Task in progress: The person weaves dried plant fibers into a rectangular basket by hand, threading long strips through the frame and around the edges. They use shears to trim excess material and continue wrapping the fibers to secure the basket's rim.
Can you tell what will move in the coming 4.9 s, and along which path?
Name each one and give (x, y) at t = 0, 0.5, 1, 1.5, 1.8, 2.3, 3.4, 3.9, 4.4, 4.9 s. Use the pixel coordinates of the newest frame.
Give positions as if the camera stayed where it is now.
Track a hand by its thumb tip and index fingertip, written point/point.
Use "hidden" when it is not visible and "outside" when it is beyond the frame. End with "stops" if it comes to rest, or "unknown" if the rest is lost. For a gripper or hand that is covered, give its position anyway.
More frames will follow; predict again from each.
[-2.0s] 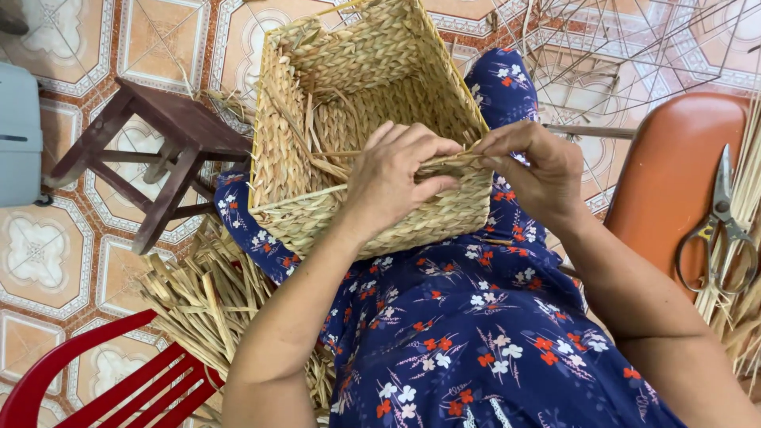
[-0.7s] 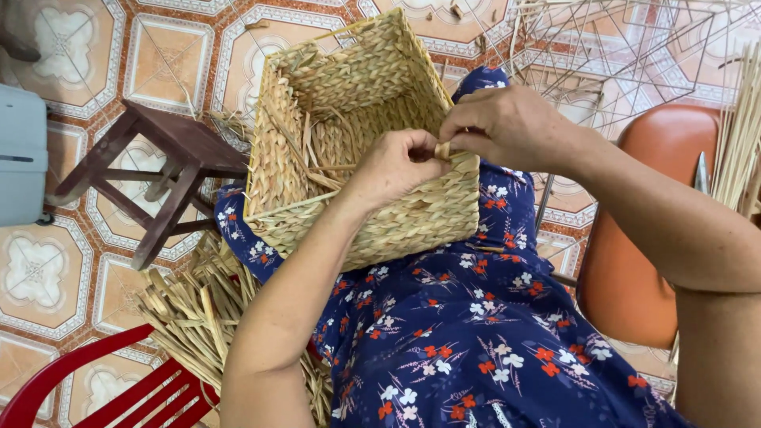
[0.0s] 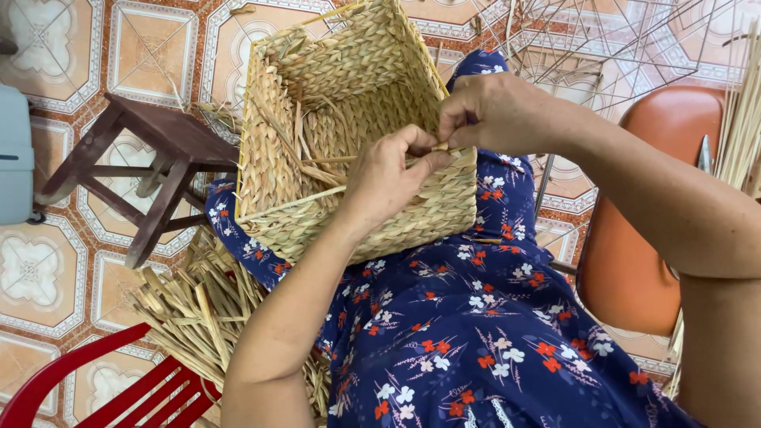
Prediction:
rectangular woven basket: (353, 133) (353, 134) (356, 132) (354, 133) (343, 144) (356, 152) (356, 156) (347, 159) (339, 175) (339, 175)
long dried fiber strip: hidden hidden hidden hidden hidden hidden outside outside (161, 149) (472, 123)
left hand: (452, 161)/(432, 152) (439, 145)/(438, 152) (444, 155)/(437, 149) (443, 158)/(436, 153) (444, 153)/(436, 154) (262, 108)/(276, 94) outside outside outside (188, 166)/(179, 167)
right hand: (453, 145)/(448, 136) (466, 169)/(461, 152) (465, 158)/(468, 155) (454, 139)/(458, 133) (453, 152)/(453, 138) (458, 142)/(461, 144) (461, 124)/(455, 113) (458, 111)/(457, 83) (419, 120)/(408, 125) (719, 114)/(691, 115)

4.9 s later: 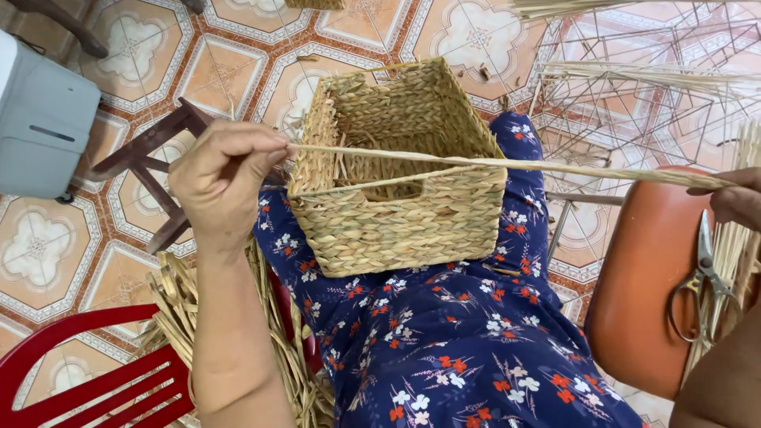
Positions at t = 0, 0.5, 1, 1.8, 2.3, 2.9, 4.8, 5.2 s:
rectangular woven basket: (398, 172) (398, 172) (397, 155) (388, 155) (387, 157) (389, 158) (383, 155) (387, 152)
long dried fiber strip: (499, 164) (511, 216) (566, 188) (581, 184) (511, 173) (530, 183) (516, 90) (573, 94)
left hand: (276, 144)/(272, 142) (366, 160)/(371, 158) (462, 176)/(470, 146) (451, 171)/(466, 170) (473, 174)/(469, 172) (473, 169)/(467, 172) stops
right hand: (714, 198)/(689, 197) (692, 181)/(681, 154) (601, 154)/(584, 147) (496, 175)/(496, 165) (489, 185)/(494, 163) (504, 187)/(511, 161) unknown

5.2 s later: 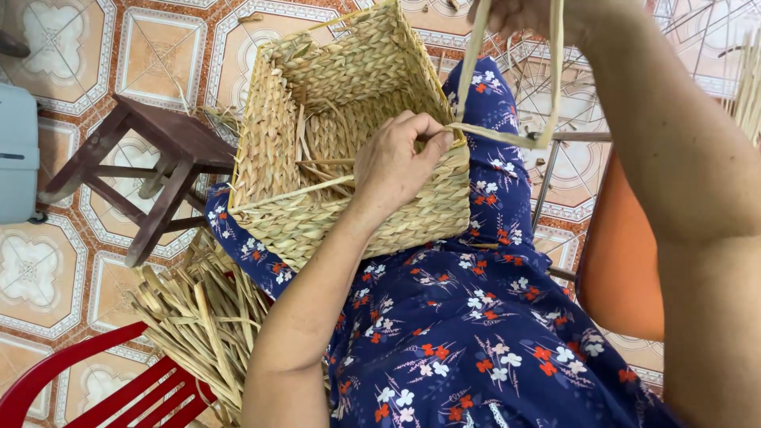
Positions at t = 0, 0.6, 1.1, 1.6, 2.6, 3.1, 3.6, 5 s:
long dried fiber strip: (556, 30) (534, 16) (554, 25) (547, 18) (538, 31) (514, 37) (546, 42) (542, 276)
left hand: (451, 139)/(438, 145) (447, 135)/(432, 139) (451, 157)/(436, 142) (448, 142)/(439, 140) stops

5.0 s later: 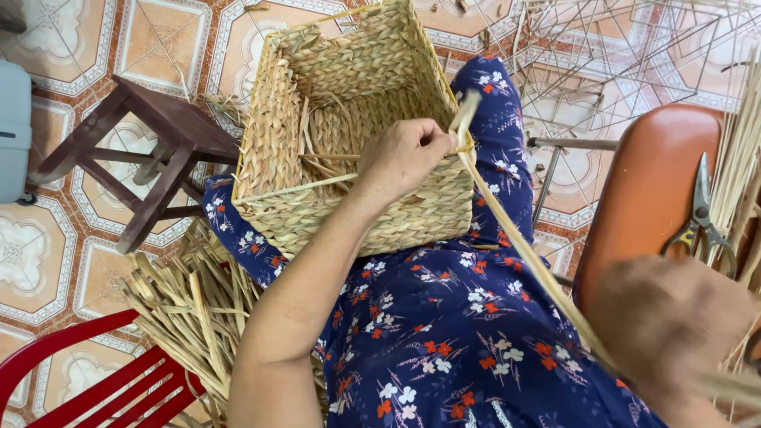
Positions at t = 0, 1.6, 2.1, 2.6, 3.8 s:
long dried fiber strip: (541, 273) (494, 36) (508, 36) (596, 37) (513, 31)
left hand: (453, 139)/(440, 154) (462, 144)/(446, 147) (462, 148)/(448, 144) (456, 153)/(445, 147) (456, 142)/(446, 133)

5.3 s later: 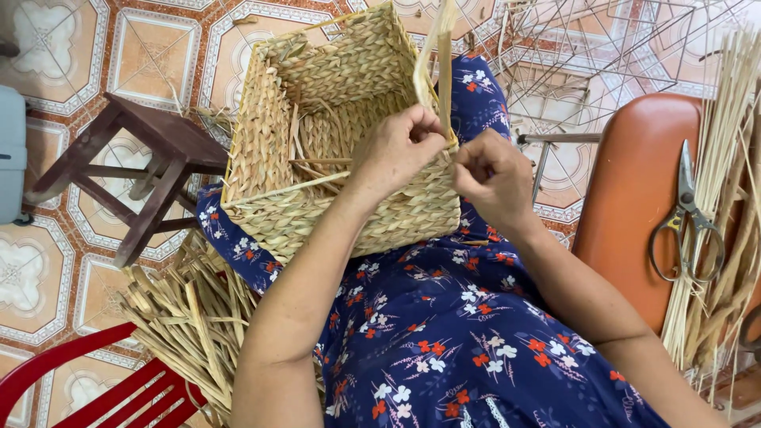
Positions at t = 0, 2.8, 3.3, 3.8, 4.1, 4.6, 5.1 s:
long dried fiber strip: (445, 24) (575, 41) (535, 54) (520, 65) (518, 64) (515, 71) (521, 57)
left hand: (441, 141)/(437, 133) (450, 163)/(437, 157) (448, 161)/(431, 137) (435, 162)/(437, 132) (432, 157)/(435, 141) (431, 148)/(434, 132) (437, 154)/(442, 136)
right hand: (456, 170)/(464, 169) outside/(488, 14) (441, 25)/(435, 53) (432, 46)/(434, 72) (426, 50)/(424, 74) (430, 62)/(427, 78) (468, 178)/(462, 168)

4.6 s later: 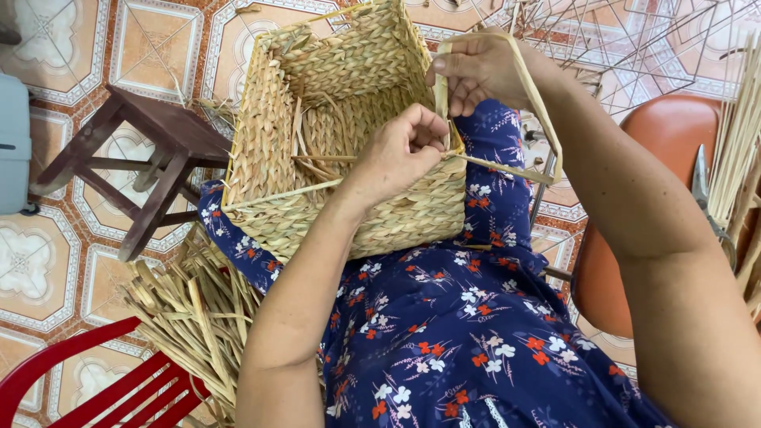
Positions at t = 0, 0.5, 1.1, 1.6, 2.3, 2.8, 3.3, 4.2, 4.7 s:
rectangular woven basket: (345, 132) (348, 136) (346, 139) (344, 137) (351, 143) (353, 139) (348, 157) (356, 112) (375, 109)
long dried fiber strip: (526, 74) (533, 60) (533, 50) (562, 241) (594, 249) (638, 160) (496, 34) (407, 64) (402, 69)
left hand: (437, 151)/(440, 133) (442, 157)/(447, 138) (440, 158)/(446, 139) (448, 164)/(444, 150) (462, 150)/(444, 152) (455, 168)/(455, 158) (433, 182)/(432, 175) (202, 144)/(229, 162) (246, 169)/(242, 159)
right hand: (438, 61)/(434, 77) (473, 183)/(467, 172) (450, 165)/(462, 170) (641, 298)/(629, 290) (676, 288)/(629, 264) unknown

